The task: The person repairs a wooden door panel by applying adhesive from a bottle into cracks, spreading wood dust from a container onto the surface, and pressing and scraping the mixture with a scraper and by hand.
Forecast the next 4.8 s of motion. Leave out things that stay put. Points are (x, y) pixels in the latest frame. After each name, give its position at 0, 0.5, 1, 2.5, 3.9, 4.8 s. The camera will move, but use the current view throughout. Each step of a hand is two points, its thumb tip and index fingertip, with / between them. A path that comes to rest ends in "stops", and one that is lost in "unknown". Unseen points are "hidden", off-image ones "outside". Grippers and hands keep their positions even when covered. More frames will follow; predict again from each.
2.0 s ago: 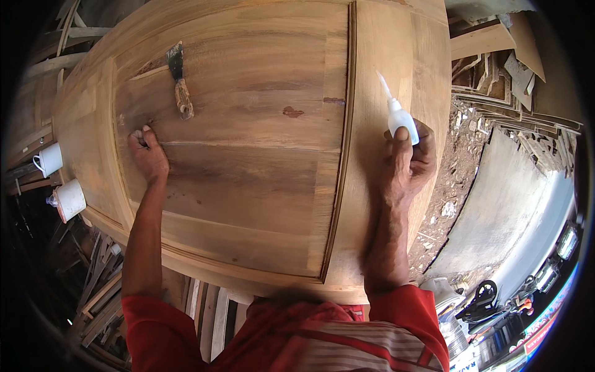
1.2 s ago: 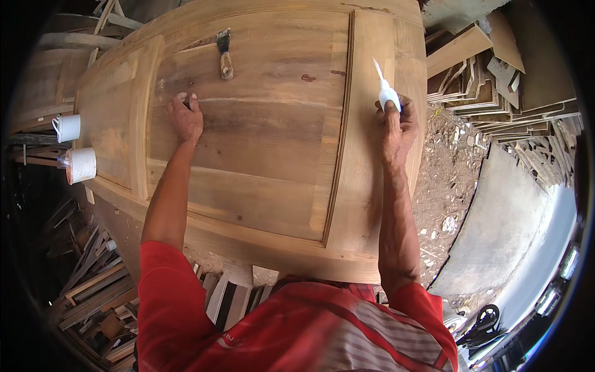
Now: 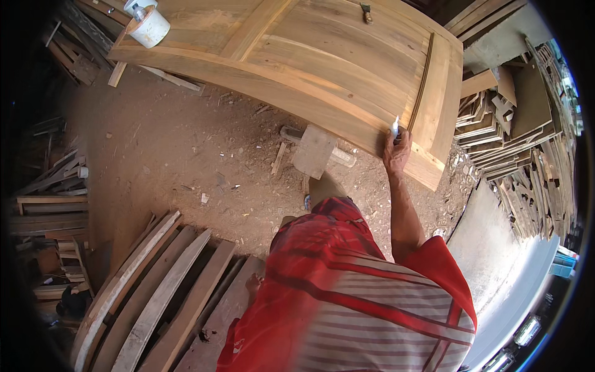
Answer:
small white glue bottle: (395, 128) (400, 129) (294, 88) (235, 34) stops
left hand: (254, 266)/(256, 267) (253, 238)/(253, 238) (190, 195)/(193, 198) (157, 54)/(147, 51) (149, 61)/(142, 57) (151, 69)/(145, 60)
right hand: (390, 130)/(396, 128) (397, 133)/(406, 132) (306, 101)/(314, 98) (252, 55)/(259, 53) (352, 30)/(365, 21) (351, 24)/(354, 33)

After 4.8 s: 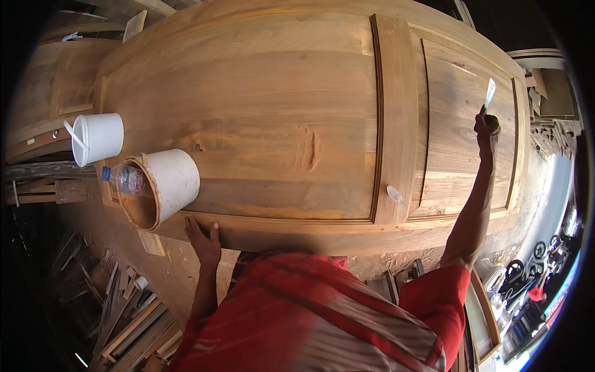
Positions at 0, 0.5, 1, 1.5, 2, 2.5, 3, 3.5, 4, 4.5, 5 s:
small white glue bottle: (393, 193) (393, 193) (393, 193) (393, 193) (393, 193) (393, 193) (393, 193) (393, 193) (393, 193) (393, 193) (417, 187)
wooden-handled metal scraper: (486, 104) (327, 205) (317, 187) (329, 188) (363, 189) (369, 183) (373, 181) (372, 181) (355, 184) (268, 185) (259, 177)
left hand: (213, 228)/(189, 220) (267, 173)/(264, 155) (310, 158)/(317, 138) (317, 171)/(328, 149) (309, 173)/(315, 148) (291, 181)/(292, 159) (292, 181)/(291, 159) unknown
right hand: (475, 109)/(475, 117) (327, 223)/(337, 205) (315, 204)/(326, 183) (323, 206)/(336, 188) (356, 202)/(367, 190) (367, 195)/(374, 184) (372, 191)/(375, 188) (373, 191)/(376, 186) (351, 198)/(358, 188) (362, 206)/(387, 200) (410, 177)/(416, 172)

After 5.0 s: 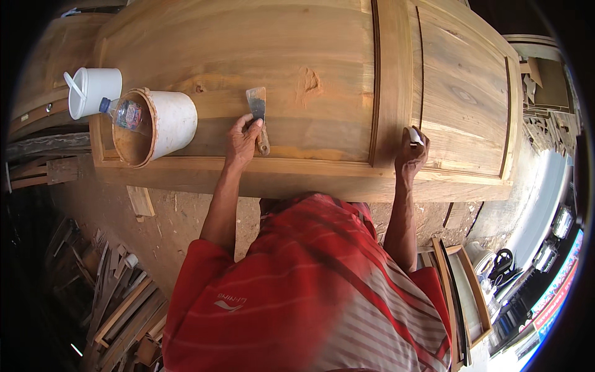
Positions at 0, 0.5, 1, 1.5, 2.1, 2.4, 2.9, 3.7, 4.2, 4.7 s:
small white glue bottle: (415, 136) (430, 131) stops
wooden-handled metal scraper: (258, 119) (271, 114) stops
left hand: (260, 120)/(259, 116) (263, 115)/(251, 105) (227, 140)/(217, 133) (228, 140)/(218, 134) (227, 138)/(218, 132) (228, 140)/(218, 135) (227, 139)/(217, 134) (226, 140)/(217, 134) (227, 138)/(218, 131) (218, 137)/(212, 132)
right hand: (406, 130)/(412, 127) (421, 129)/(430, 128) (356, 116)/(373, 93) (351, 113)/(365, 92) unknown

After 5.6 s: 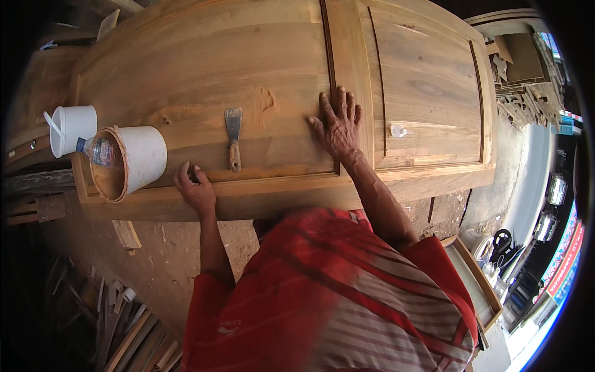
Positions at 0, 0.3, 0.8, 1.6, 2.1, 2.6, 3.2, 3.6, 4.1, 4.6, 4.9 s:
wooden-handled metal scraper: (233, 139) (233, 139) (233, 139) (242, 162) (344, 120) (355, 98) (353, 103) (349, 110) (349, 114) (354, 106) (351, 100)
left hand: (197, 169)/(188, 164) (197, 169)/(188, 164) (197, 168)/(188, 163) (248, 169)/(235, 164) (277, 174)/(253, 151) (210, 165)/(198, 156) (215, 170)/(207, 160) stops
right hand: (312, 120)/(327, 94) (316, 136)/(331, 110) (314, 121)/(329, 96) (282, 169)/(269, 142) (326, 115)/(328, 112) (340, 94)/(343, 99) (340, 99)/(343, 105) (341, 103)/(340, 108) (340, 105)/(339, 111) (342, 97)/(342, 103) (338, 93)/(340, 100)

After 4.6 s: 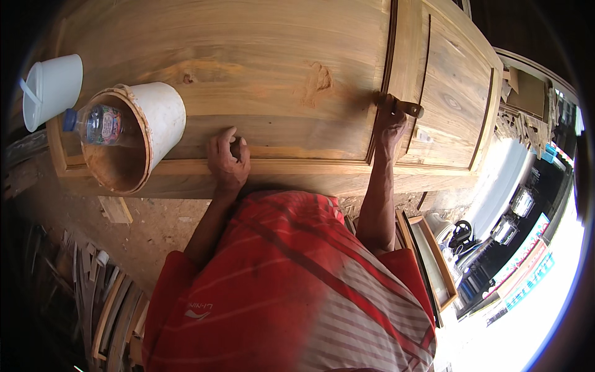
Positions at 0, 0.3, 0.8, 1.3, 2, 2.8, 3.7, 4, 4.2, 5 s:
wooden-handled metal scraper: (397, 105) (396, 98) (393, 100) (397, 106) (375, 133) (391, 101) (394, 97) (395, 96) (388, 95) (389, 103)
left hand: (241, 140)/(235, 129) (241, 140)/(234, 129) (239, 139)/(232, 128) (240, 137)/(231, 126) (382, 138)/(377, 134) (363, 120)/(359, 92) (346, 115)/(330, 85) (325, 123)/(314, 97) (326, 121)/(315, 95) (322, 120)/(312, 97)
right hand: (391, 94)/(384, 96) (388, 89)/(382, 92) (385, 92)/(380, 94) (387, 99)/(385, 98) (384, 155)/(386, 135) (402, 112)/(392, 101) (405, 109)/(396, 95) (405, 104)/(395, 94) (396, 102)/(388, 93) (397, 111)/(392, 102)

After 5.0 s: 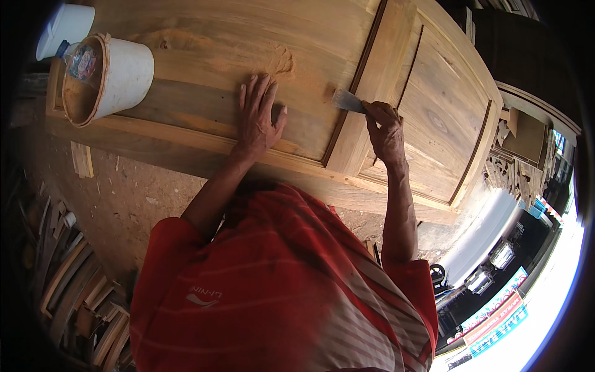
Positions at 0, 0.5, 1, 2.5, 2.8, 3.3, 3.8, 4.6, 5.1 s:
wooden-handled metal scraper: (363, 108) (354, 103) (342, 98) (269, 74) (256, 35) (253, 55) (249, 76) (303, 76) (307, 64)
left hand: (283, 109)/(275, 82) (282, 108)/(274, 82) (223, 96)/(209, 75) (212, 101)/(201, 78) (213, 100)/(206, 81) (214, 100)/(208, 85) stops
right hand: (370, 115)/(365, 104) (359, 112)/(355, 99) (347, 106)/(343, 94) (272, 81)/(268, 75) (261, 41)/(256, 32) (260, 64)/(254, 56) (257, 82)/(252, 76) (310, 86)/(302, 79) (311, 73)/(306, 66)

